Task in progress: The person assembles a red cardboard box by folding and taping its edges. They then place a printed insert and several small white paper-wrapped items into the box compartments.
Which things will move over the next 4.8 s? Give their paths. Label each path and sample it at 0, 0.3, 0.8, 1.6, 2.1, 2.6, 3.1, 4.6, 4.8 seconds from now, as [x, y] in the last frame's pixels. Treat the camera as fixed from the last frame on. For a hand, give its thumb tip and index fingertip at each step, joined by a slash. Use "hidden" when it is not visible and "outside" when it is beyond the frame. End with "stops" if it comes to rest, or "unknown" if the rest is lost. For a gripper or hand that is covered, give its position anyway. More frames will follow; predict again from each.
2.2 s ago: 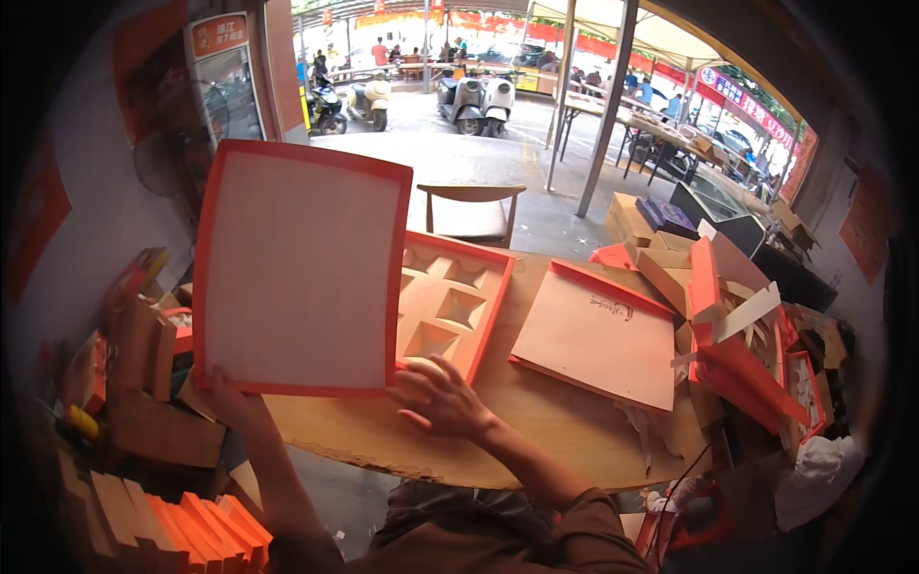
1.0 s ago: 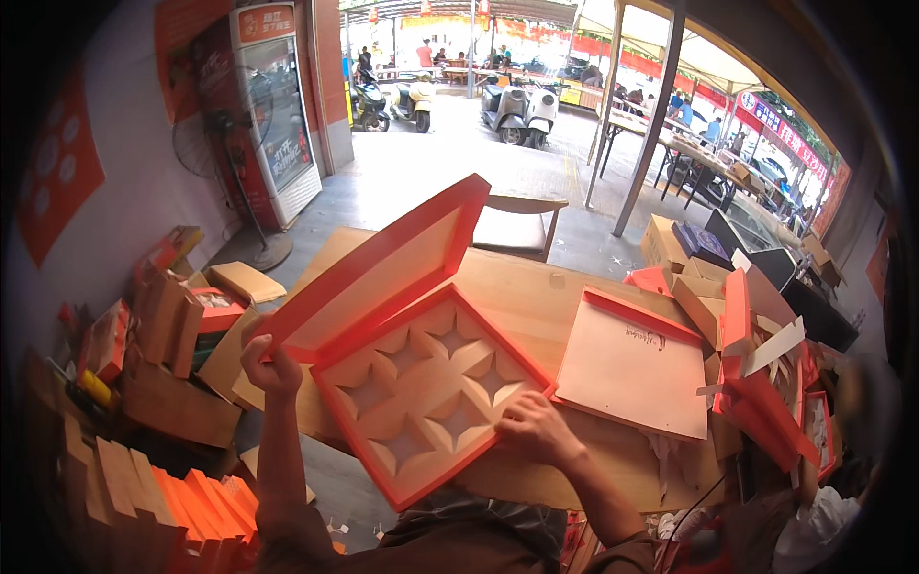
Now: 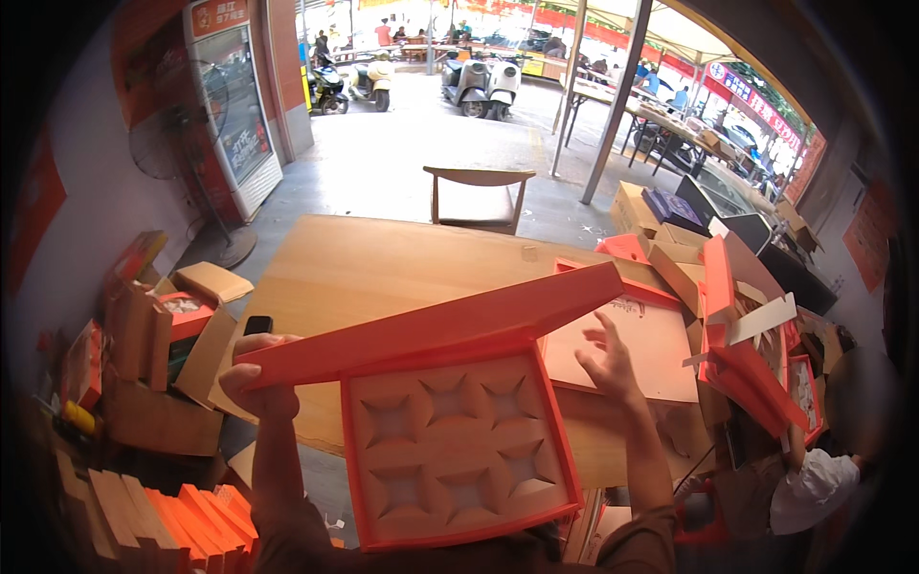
red box lid with printed picture: [438, 327] [444, 359] [453, 358] [460, 414] [459, 420] [458, 412] [454, 401] [435, 335] [426, 335]
left hand: [285, 368]/[252, 366] [294, 405]/[269, 391] [313, 406]/[286, 394] [346, 485]/[323, 478] [353, 504]/[346, 498] [354, 503]/[348, 496] [355, 482]/[336, 469] [374, 332]/[356, 302] [378, 306]/[356, 278]
right hand: [577, 354]/[593, 316] [533, 341]/[528, 309] [522, 342]/[521, 331] [543, 375]/[538, 342] [549, 401]/[546, 364] [575, 479]/[558, 436] [542, 477]/[557, 436] [511, 369]/[526, 328] [485, 377]/[500, 325]

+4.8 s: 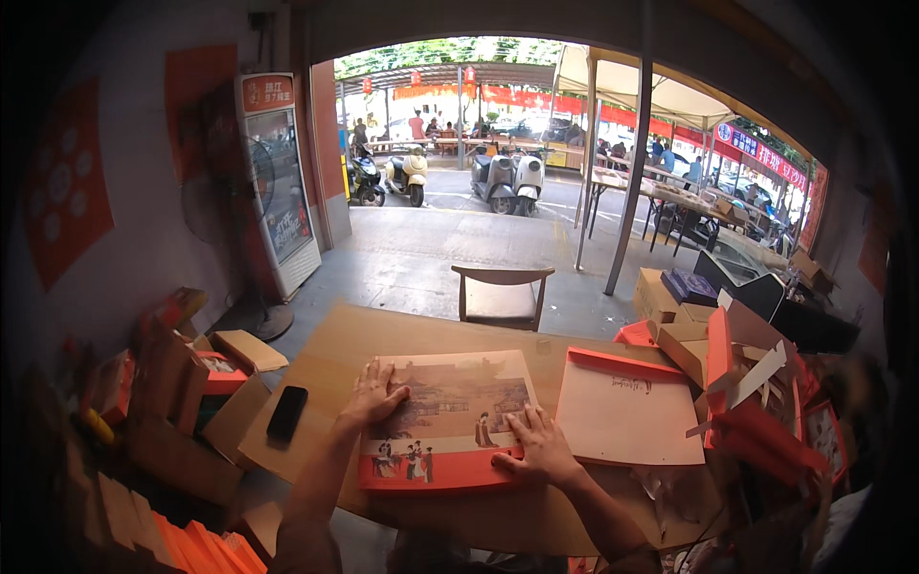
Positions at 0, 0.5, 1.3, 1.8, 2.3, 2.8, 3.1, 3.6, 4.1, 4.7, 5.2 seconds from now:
red box lid with printed picture: [448, 416] [452, 420] [450, 417] [456, 419] [455, 394] [414, 359] stops
flat beige and red paper bag: [627, 406] [627, 406] [627, 406] [627, 406] [627, 406] [627, 406] [631, 418] [615, 409] [600, 398] [580, 382] [573, 379]
left hand: [408, 390]/[390, 364] [411, 395]/[394, 367] [383, 405]/[367, 384] [374, 446]/[357, 426] [436, 457]/[433, 418] [391, 412]/[385, 375] [425, 427]/[421, 389] [529, 440]/[540, 423] [521, 419]/[526, 408] [506, 408]/[512, 398] [499, 401]/[502, 392]
right hand: [498, 455]/[515, 411] [499, 463]/[516, 420] [535, 460]/[539, 438] [529, 466]/[537, 438] [509, 476]/[519, 442] [516, 487]/[510, 458] [595, 463]/[595, 433] [562, 445]/[561, 433] [570, 452]/[570, 446] [577, 455]/[582, 444] [591, 457]/[598, 446]

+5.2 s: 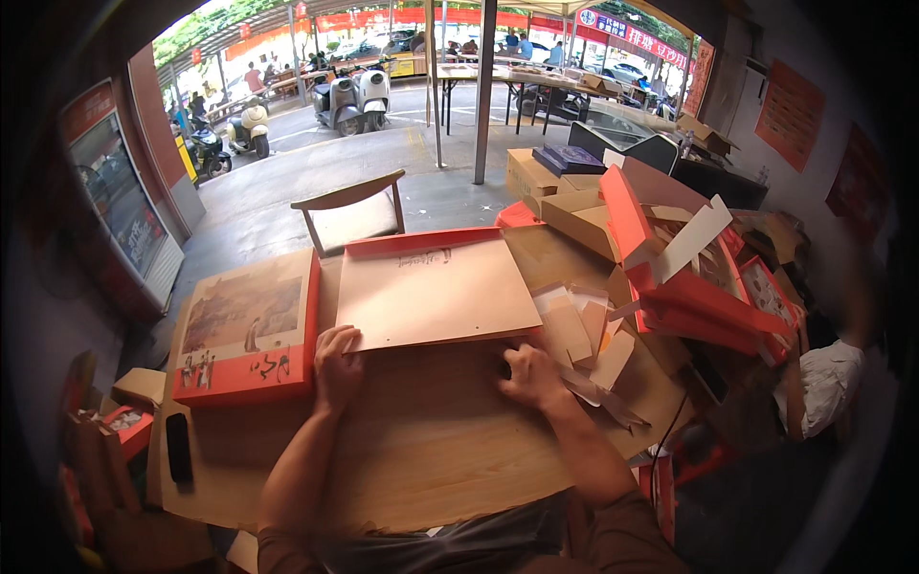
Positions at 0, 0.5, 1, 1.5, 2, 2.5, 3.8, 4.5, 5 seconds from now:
red box lid with printed picture: [247, 324] [247, 324] [247, 324] [242, 331] [257, 354] [261, 353] [275, 350] [260, 330] [330, 376]
flat beige and red paper bag: [435, 288] [421, 292] [431, 310] stops
left hand: [357, 345]/[357, 333] [384, 365]/[381, 345] [336, 387]/[324, 339] [309, 380]/[294, 352] [330, 382]/[330, 351] [359, 403]/[354, 382] [205, 423]/[198, 403] [189, 427]/[187, 396] [243, 435]/[247, 414]
right hand: [495, 374]/[499, 357] [491, 369]/[493, 353] [488, 368]/[490, 354] [473, 373]/[471, 352] [354, 409]/[360, 344] [355, 413]/[348, 375] [379, 377]/[375, 378] [361, 405]/[367, 365] [380, 416]/[376, 391]

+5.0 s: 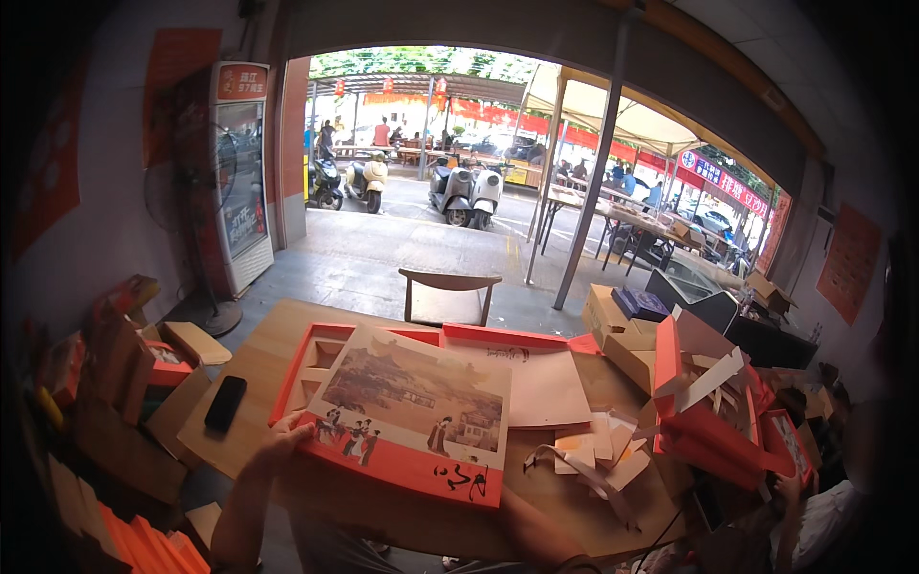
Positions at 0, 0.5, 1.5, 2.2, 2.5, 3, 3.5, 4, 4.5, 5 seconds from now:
red box lid with printed picture: [409, 412] [323, 312] [296, 335] [294, 337] [271, 300] [300, 336] [306, 343] stops
red box base with six-compartment insert: [316, 367] [316, 367] [408, 391] [415, 387] [420, 387] [433, 389] stops
small folding carton with orange print: [593, 442] [593, 442] [593, 442] [593, 442] [593, 442] [593, 442] [593, 442] [593, 442] [581, 447] [575, 446]
left hand: [311, 423]/[320, 410] [238, 370]/[244, 363] [289, 364]/[291, 377] [289, 378]/[296, 375] [282, 363]/[274, 351] [237, 371]/[237, 370] [262, 390]/[262, 375] [429, 478]/[442, 468] [494, 520]/[511, 509] [466, 453]/[465, 444]
right hand: [432, 457]/[438, 438] [464, 449]/[466, 438] [475, 464]/[478, 443] [478, 461]/[486, 451] [482, 458]/[493, 452] [495, 460]/[511, 447] [490, 457]/[508, 448] [550, 437]/[553, 421] [583, 451]/[622, 420] [570, 454]/[613, 423]

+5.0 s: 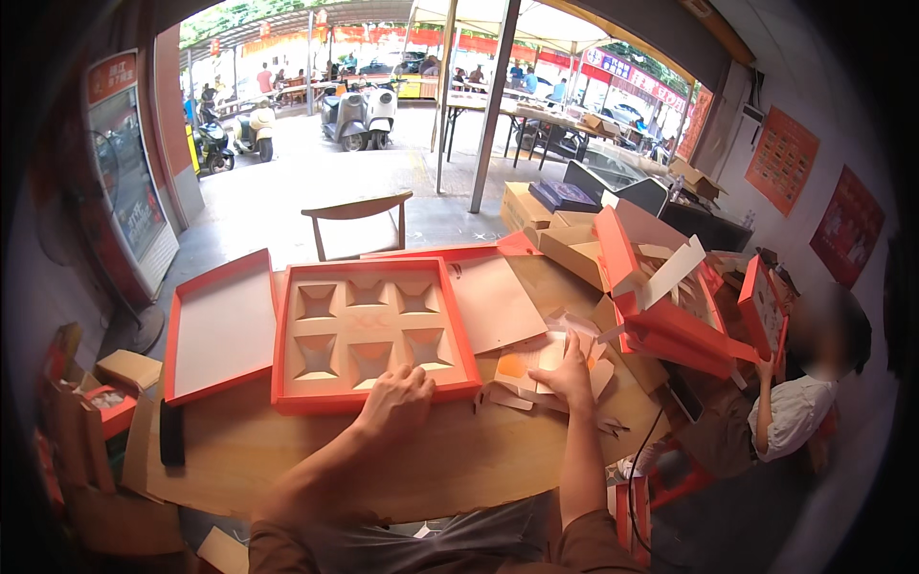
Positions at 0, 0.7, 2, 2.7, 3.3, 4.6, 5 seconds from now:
red box base with six-compartment insert: [370, 330] [397, 346] stops
small folding carton with orange print: [538, 362] [529, 287] [434, 276] [443, 317] [435, 339] [440, 290] [415, 308]
left hand: [426, 399]/[423, 390] [460, 372]/[441, 313] [419, 317]/[405, 274] [419, 314]/[417, 292] [425, 331]/[443, 306] [371, 278]/[336, 252] [400, 313]/[408, 288]
right hand: [535, 369]/[572, 329] [548, 292]/[560, 260] [433, 323]/[440, 285] [424, 334]/[453, 274] [428, 334]/[433, 282] [444, 314]/[461, 306] [440, 337]/[463, 283]

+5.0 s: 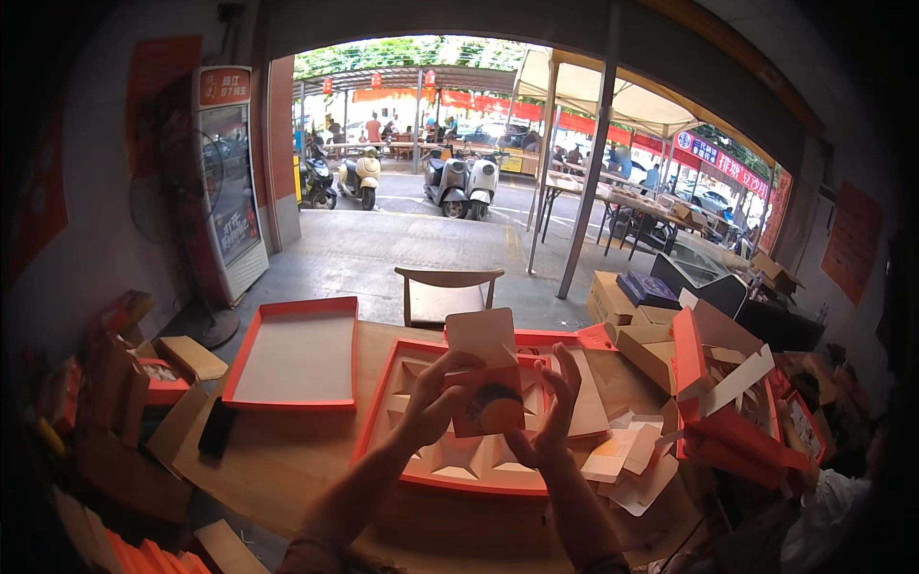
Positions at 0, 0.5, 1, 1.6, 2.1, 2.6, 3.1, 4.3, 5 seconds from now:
small folding carton with orange print: [485, 387] [488, 410] [490, 415] [500, 389] [473, 394] [375, 367] [383, 378] [402, 429] [402, 431]
left hand: [471, 388]/[482, 367] [479, 394]/[478, 369] [482, 396]/[493, 382] [484, 414]/[492, 358] [479, 436]/[480, 352] [406, 425]/[400, 315] [381, 427]/[372, 345] [385, 446]/[423, 401] [393, 453]/[426, 407]
right hand: [503, 418]/[534, 372] [507, 402]/[509, 375] [505, 407]/[511, 365] [496, 401]/[522, 358] [466, 434]/[511, 351] [480, 466]/[484, 412] [489, 435]/[499, 389] [478, 443]/[485, 408] [477, 442]/[484, 409]

